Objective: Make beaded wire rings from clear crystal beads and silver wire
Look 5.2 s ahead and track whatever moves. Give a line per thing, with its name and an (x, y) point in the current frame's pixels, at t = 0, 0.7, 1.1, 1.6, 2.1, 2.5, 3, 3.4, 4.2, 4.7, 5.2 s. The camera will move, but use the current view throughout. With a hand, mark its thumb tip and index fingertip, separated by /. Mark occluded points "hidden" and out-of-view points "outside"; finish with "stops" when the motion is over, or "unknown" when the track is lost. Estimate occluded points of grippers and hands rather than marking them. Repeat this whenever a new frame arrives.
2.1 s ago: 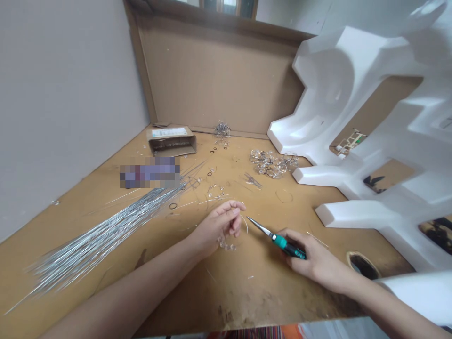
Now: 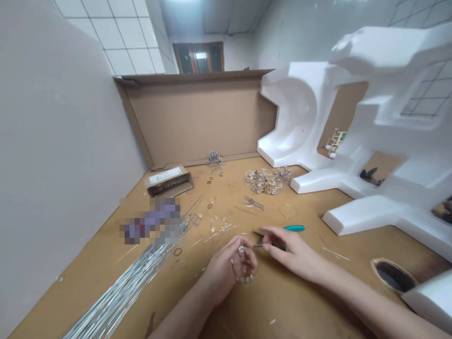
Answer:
wire ring with clear crystal beads: (244, 265) (258, 257) (259, 264) (262, 262) (261, 266) (260, 266) (262, 274) (261, 273) (255, 276) stops
left hand: (242, 238)/(251, 248) (247, 243)/(241, 239) (248, 246)/(244, 242) (250, 248)/(248, 254) (250, 248)/(249, 255) (249, 248)/(250, 254) (247, 254)/(246, 268) (251, 256)/(253, 258) (238, 250)/(241, 256) stops
right hand: (266, 247)/(259, 237) (257, 243)/(256, 249) (255, 247)/(254, 254) (257, 250)/(253, 254) (259, 251)/(253, 256) (258, 249)/(256, 258) (259, 258)/(258, 268) (258, 258)/(246, 242) (264, 230)/(259, 233) (244, 210)/(244, 210) (229, 220)/(229, 213)

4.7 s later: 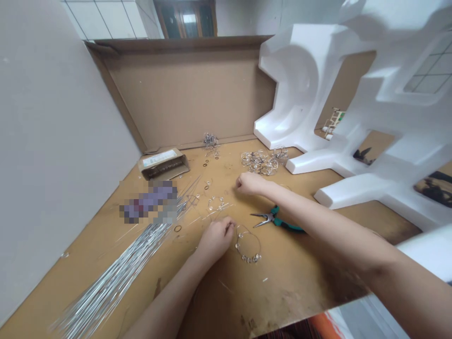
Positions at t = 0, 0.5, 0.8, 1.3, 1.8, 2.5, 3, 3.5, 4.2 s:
left hand: (231, 226)/(236, 228) (232, 225)/(235, 229) (227, 217)/(228, 215) (238, 221)/(240, 227) (247, 223)/(244, 225) (248, 219)/(244, 222) (250, 220)/(244, 225) (245, 220)/(241, 225) (242, 221)/(239, 226)
right hand: (240, 190)/(239, 190) (225, 199)/(225, 193) (242, 205)/(239, 205) (247, 221)/(246, 226) (251, 225)/(250, 225) (248, 225)/(249, 218) (289, 232)/(276, 200) (283, 214)/(279, 207) (281, 204)/(274, 200)

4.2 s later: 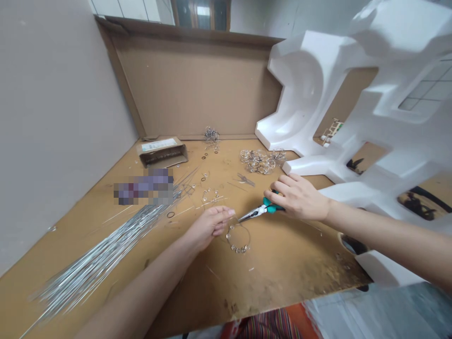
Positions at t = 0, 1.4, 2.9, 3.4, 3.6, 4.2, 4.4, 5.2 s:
teal-handled needle-nose pliers: (268, 207) (274, 204) (273, 225) (271, 209) stops
left hand: (235, 212)/(231, 217) (237, 213)/(229, 218) (231, 204)/(227, 217) (239, 214)/(232, 223) (241, 219)/(236, 228) (233, 222)/(233, 217) (232, 227)/(233, 228) (235, 226)/(236, 224)
right hand: (274, 200)/(267, 196) (282, 209)/(275, 198) (283, 231)/(273, 225) (267, 211)/(263, 205) (248, 210)/(243, 214) (251, 210)/(249, 213) (249, 216)/(245, 219) (249, 215)/(245, 218)

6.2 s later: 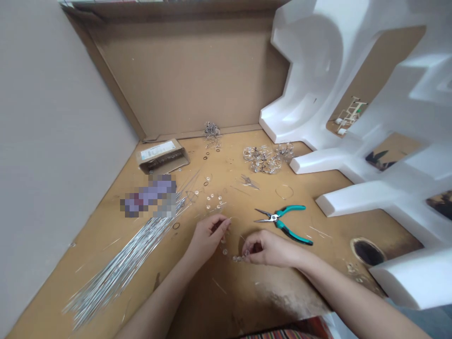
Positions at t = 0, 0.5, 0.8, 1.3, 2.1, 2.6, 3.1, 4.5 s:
teal-handled needle-nose pliers: (278, 218) (278, 218) (278, 218) (278, 218) (278, 218) (278, 218) (278, 218) (291, 227)
wire ring with clear crystal beads: (235, 242) (239, 246) (245, 237) (246, 232) (243, 234) (241, 234) (239, 238) (242, 243)
left hand: (230, 222)/(230, 230) (235, 228)/(237, 231) (233, 226)/(236, 227) (234, 224)/(234, 229) (237, 226)/(239, 229) (234, 224)/(237, 228) (234, 224)/(236, 228) (239, 229)/(238, 235)
right hand: (247, 260)/(245, 259) (245, 238)/(245, 240) (252, 238)/(245, 216) (249, 225)/(246, 222) (250, 230)/(243, 221) (248, 230)/(242, 231) (247, 233)/(241, 230) (307, 237)/(296, 231)

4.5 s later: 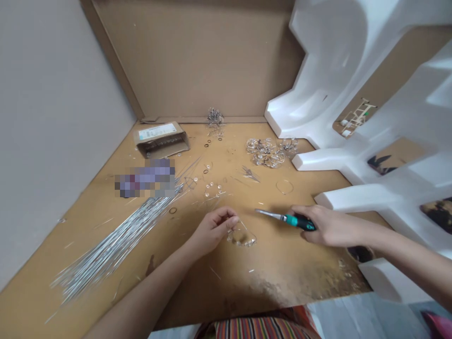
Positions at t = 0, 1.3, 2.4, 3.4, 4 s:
teal-handled needle-nose pliers: (290, 220) (285, 231) (283, 237) (284, 238) (288, 234)
wire ring with clear crystal beads: (241, 233) (241, 232) (242, 236) (240, 240) (246, 217)
left hand: (238, 219)/(237, 225) (240, 222)/(239, 227) (237, 217)/(236, 221) (238, 219)/(237, 224) (236, 216)/(236, 207)
right hand: (305, 231)/(294, 225) (312, 239)/(299, 237) (305, 250)/(301, 251) (307, 252)/(301, 252) (299, 251)/(295, 253)

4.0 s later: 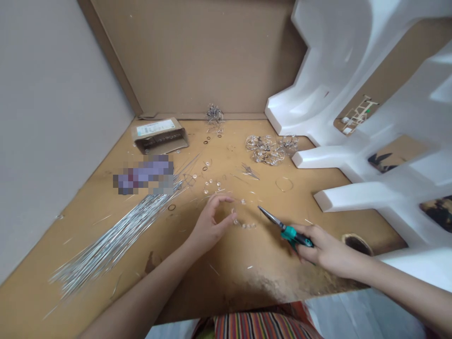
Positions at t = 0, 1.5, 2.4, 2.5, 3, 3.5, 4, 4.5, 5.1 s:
teal-handled needle-nose pliers: (287, 232) (272, 235) (268, 231) (268, 231) (269, 228) (276, 232) (267, 228) (273, 219) (264, 207)
wire ring with clear crystal beads: (245, 215) (237, 223) (240, 223) (241, 223) (239, 224) (236, 212) (228, 220) (228, 205) (240, 218)
left hand: (235, 213)/(235, 204) (237, 215)/(239, 215) (238, 215)/(236, 215) (239, 216)/(236, 215) (240, 214)/(237, 215) (230, 210)/(231, 209) (230, 217)/(237, 217) (224, 202)/(223, 202) (233, 206)/(231, 205)
right hand: (298, 249)/(294, 250) (282, 250)/(273, 229) (275, 243)/(270, 222) (275, 241)/(271, 221) (280, 239)/(271, 221) (289, 246)/(272, 226) (278, 243)/(268, 223) (279, 229)/(275, 214) (261, 207)/(255, 201)

